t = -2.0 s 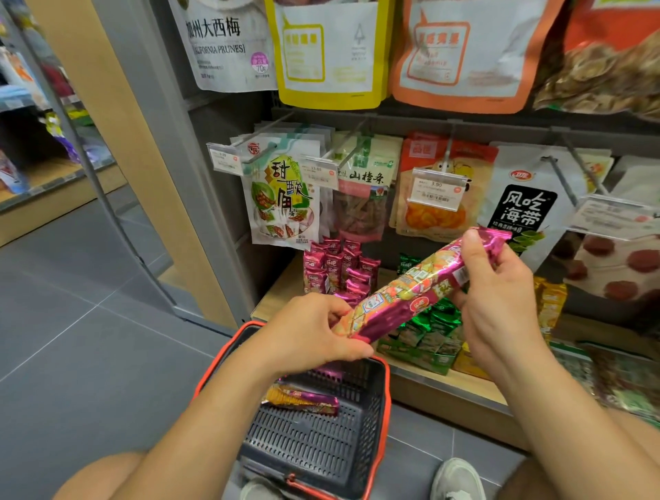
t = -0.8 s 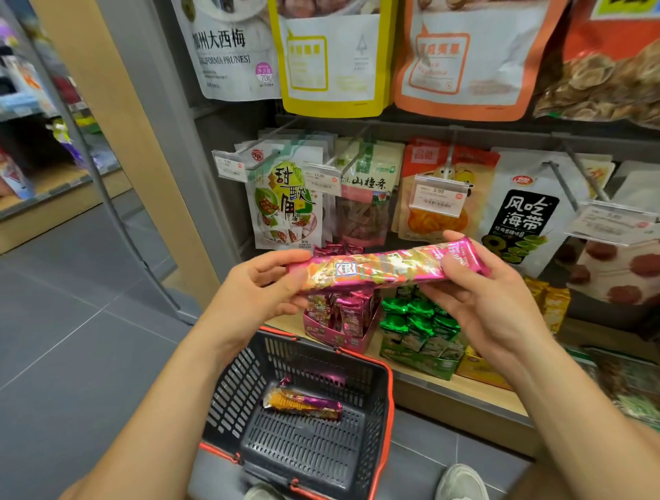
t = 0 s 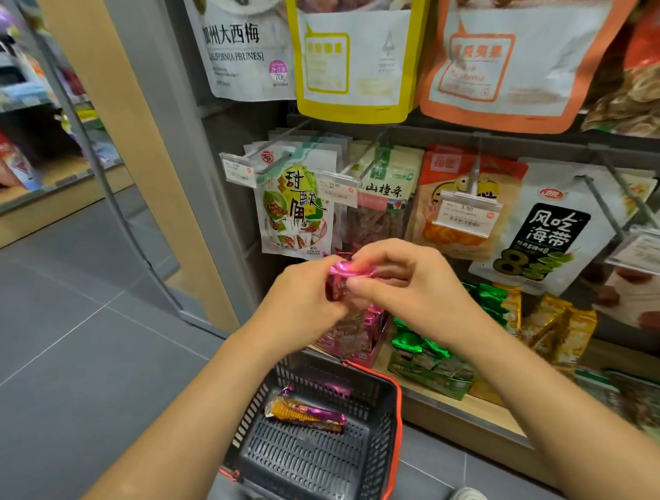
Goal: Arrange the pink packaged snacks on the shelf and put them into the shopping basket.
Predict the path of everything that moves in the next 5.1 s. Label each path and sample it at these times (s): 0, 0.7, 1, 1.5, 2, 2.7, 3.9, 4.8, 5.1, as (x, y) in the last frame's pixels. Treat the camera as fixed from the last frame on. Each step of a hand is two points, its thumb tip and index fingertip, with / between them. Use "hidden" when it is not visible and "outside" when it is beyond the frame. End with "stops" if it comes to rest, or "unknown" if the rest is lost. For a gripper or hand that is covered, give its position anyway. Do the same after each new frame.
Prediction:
long pink snack packet: (351, 304) (343, 302) (352, 308) (352, 312) (350, 326) hidden (346, 327) stops
long pink snack packet: hidden hidden hidden hidden hidden (332, 288) (407, 376) (380, 397) (393, 383)
left hand: (369, 303)/(365, 274) (352, 295)/(355, 270) (349, 299)/(361, 275) (336, 296)/(358, 288) (335, 316)/(355, 308) (336, 321)/(350, 317) (399, 399)/(408, 371) (384, 334)/(369, 268) (355, 307)/(354, 272)
right hand: (345, 280)/(346, 270) (363, 311)/(377, 275) (378, 314)/(379, 282) (359, 313)/(366, 276) (367, 308)/(358, 303) (330, 287)/(329, 278) (483, 275)/(479, 276) (385, 334)/(377, 274) (380, 331)/(344, 340)

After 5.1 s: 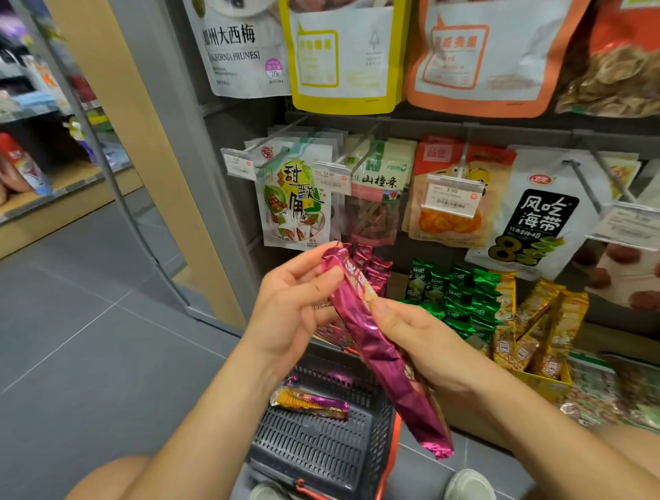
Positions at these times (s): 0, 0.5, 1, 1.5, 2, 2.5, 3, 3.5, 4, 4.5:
long pink snack packet: (384, 350) (388, 341) (333, 297) (331, 303) (346, 313) (296, 292) (299, 291) (270, 242) (344, 273) (344, 271)
left hand: (346, 281)/(347, 252) (328, 266)/(343, 257) (280, 249)/(289, 250) (288, 252)/(299, 255) (329, 267)/(308, 241) (259, 233)/(251, 226) (260, 253)/(253, 240) (249, 221)/(243, 189) (337, 258)/(349, 241) (364, 328)/(353, 295)
right hand: (370, 304)/(339, 314) (363, 316)/(351, 305) (338, 356)/(347, 300) (356, 318)/(337, 305) (353, 327)/(352, 332) (351, 370)/(334, 345) (371, 340)/(353, 335) (363, 289)/(359, 263) (361, 296)/(362, 277) (362, 287)/(364, 276)

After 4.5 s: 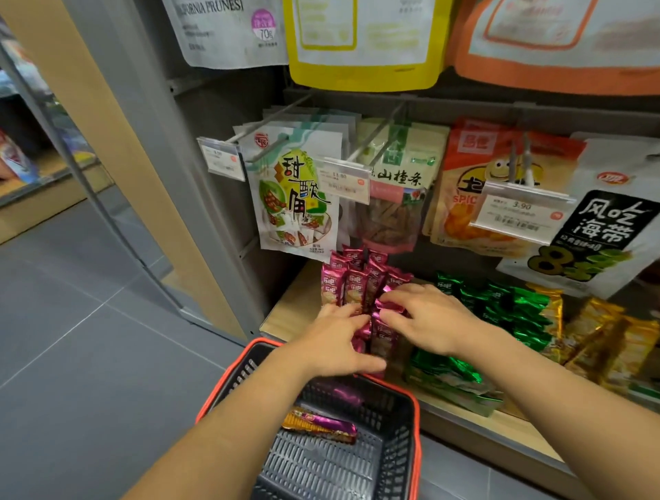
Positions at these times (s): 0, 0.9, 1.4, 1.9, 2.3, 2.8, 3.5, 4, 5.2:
long pink snack packet: hidden (350, 275) (405, 313) (378, 427) (365, 445) (406, 448) (364, 398) (341, 382) (470, 346)
left hand: (379, 360)/(364, 314) (372, 359)/(370, 306) (328, 323)/(336, 309) (398, 369)/(394, 360) (377, 353)/(379, 326) (325, 364)/(341, 348) (318, 311)/(313, 301) (282, 290)/(285, 271) (398, 447)/(397, 405)
right hand: (378, 311)/(379, 293) (358, 257)/(358, 245) (475, 289)/(468, 254) (431, 368)/(435, 327) (367, 437)/(375, 349) (355, 445)/(354, 416) (368, 415)/(354, 401) (389, 402)/(349, 409) (539, 305)/(506, 296)

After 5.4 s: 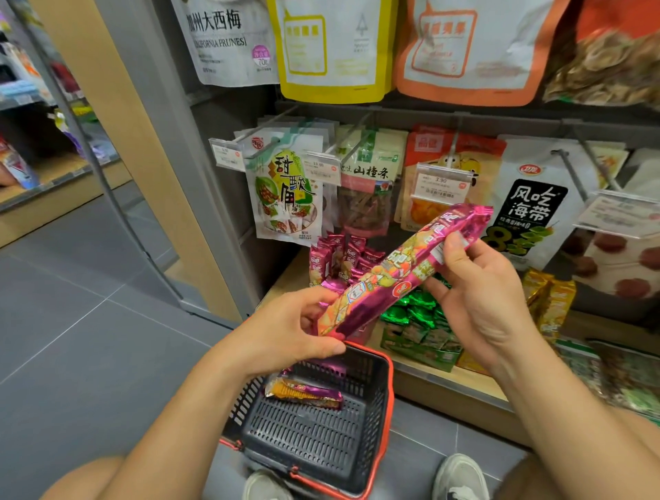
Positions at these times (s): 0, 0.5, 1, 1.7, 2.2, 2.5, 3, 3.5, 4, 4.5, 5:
long pink snack packet: (402, 272) (365, 276) (362, 264) (361, 266) (368, 233) (342, 235) (343, 253) hidden hidden hidden hidden
long pink snack packet: hidden hidden hidden hidden hidden hidden hidden hidden (346, 249) (359, 228) (361, 317)
left hand: (346, 347)/(348, 304) (302, 320)/(304, 271) (268, 265)/(279, 263) (273, 277)/(294, 278) (323, 307)/(321, 276) (349, 315)/(336, 269) (346, 291)/(337, 264) (353, 300)/(344, 258) (328, 305)/(347, 259) (320, 280)/(331, 260) (371, 320)/(378, 292)
right hand: (444, 234)/(431, 234) (445, 246)/(423, 243) (441, 246)/(422, 241) (419, 245)/(411, 221) (393, 239)/(379, 200) (355, 226)/(348, 192) (341, 248)/(344, 237) (365, 238)/(358, 237) (348, 248)/(345, 246) (387, 233)/(372, 206) (404, 263)/(389, 245)

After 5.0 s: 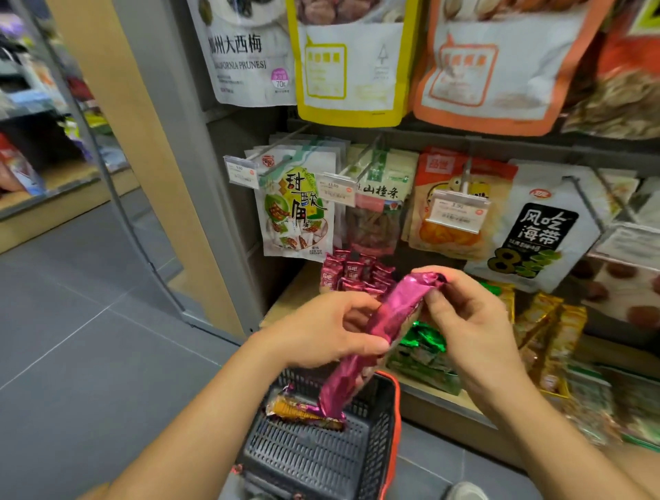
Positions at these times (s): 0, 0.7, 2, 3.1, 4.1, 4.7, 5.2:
long pink snack packet: (376, 342) (353, 335) (344, 322) (332, 308) (435, 313) (411, 292) (389, 295)
left hand: (386, 346)/(393, 316) (317, 268)/(313, 250) (299, 253)/(316, 272) (303, 253)/(288, 235) (392, 401)/(390, 378) (323, 279)/(330, 264) (294, 253)/(304, 253)
right hand: (420, 288)/(407, 271) (359, 334)/(351, 357) (336, 370)/(356, 316) (364, 333)/(346, 334) (458, 277)/(447, 272) (455, 281)/(469, 276) (451, 281)/(442, 292)

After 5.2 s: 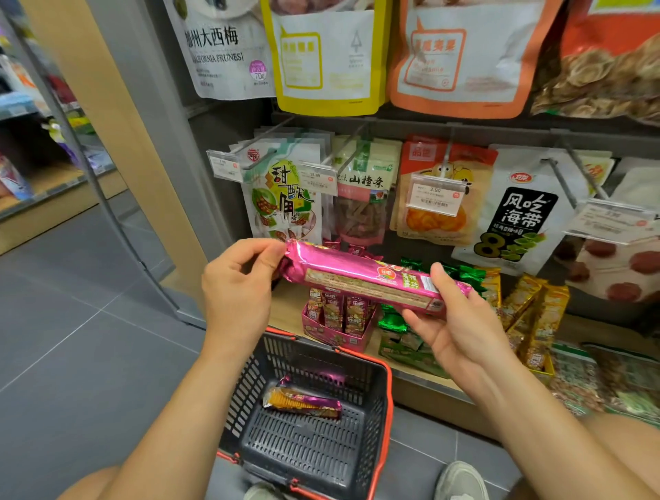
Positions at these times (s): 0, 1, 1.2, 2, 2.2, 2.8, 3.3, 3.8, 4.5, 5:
long pink snack packet: (371, 279) (365, 295) (359, 300) (406, 246) (379, 240) (360, 224) (349, 254) hidden hidden hidden
left hand: (277, 242)/(286, 241) (278, 289)/(286, 283) (274, 282)/(284, 284) (326, 272)/(336, 265) (338, 256)/(339, 255) (340, 278)/(340, 279) (344, 283)/(347, 275) (339, 291)/(346, 258) (348, 301)/(354, 268) (347, 301)/(355, 267)
right hand: (431, 264)/(424, 275) (407, 309)/(414, 255) (400, 296)/(404, 273) (419, 259)/(419, 246) (397, 252)/(395, 233) (367, 221)/(367, 195) (350, 249)/(350, 233) (352, 264)/(345, 270) (338, 253)/(350, 238) (349, 260)/(347, 247)

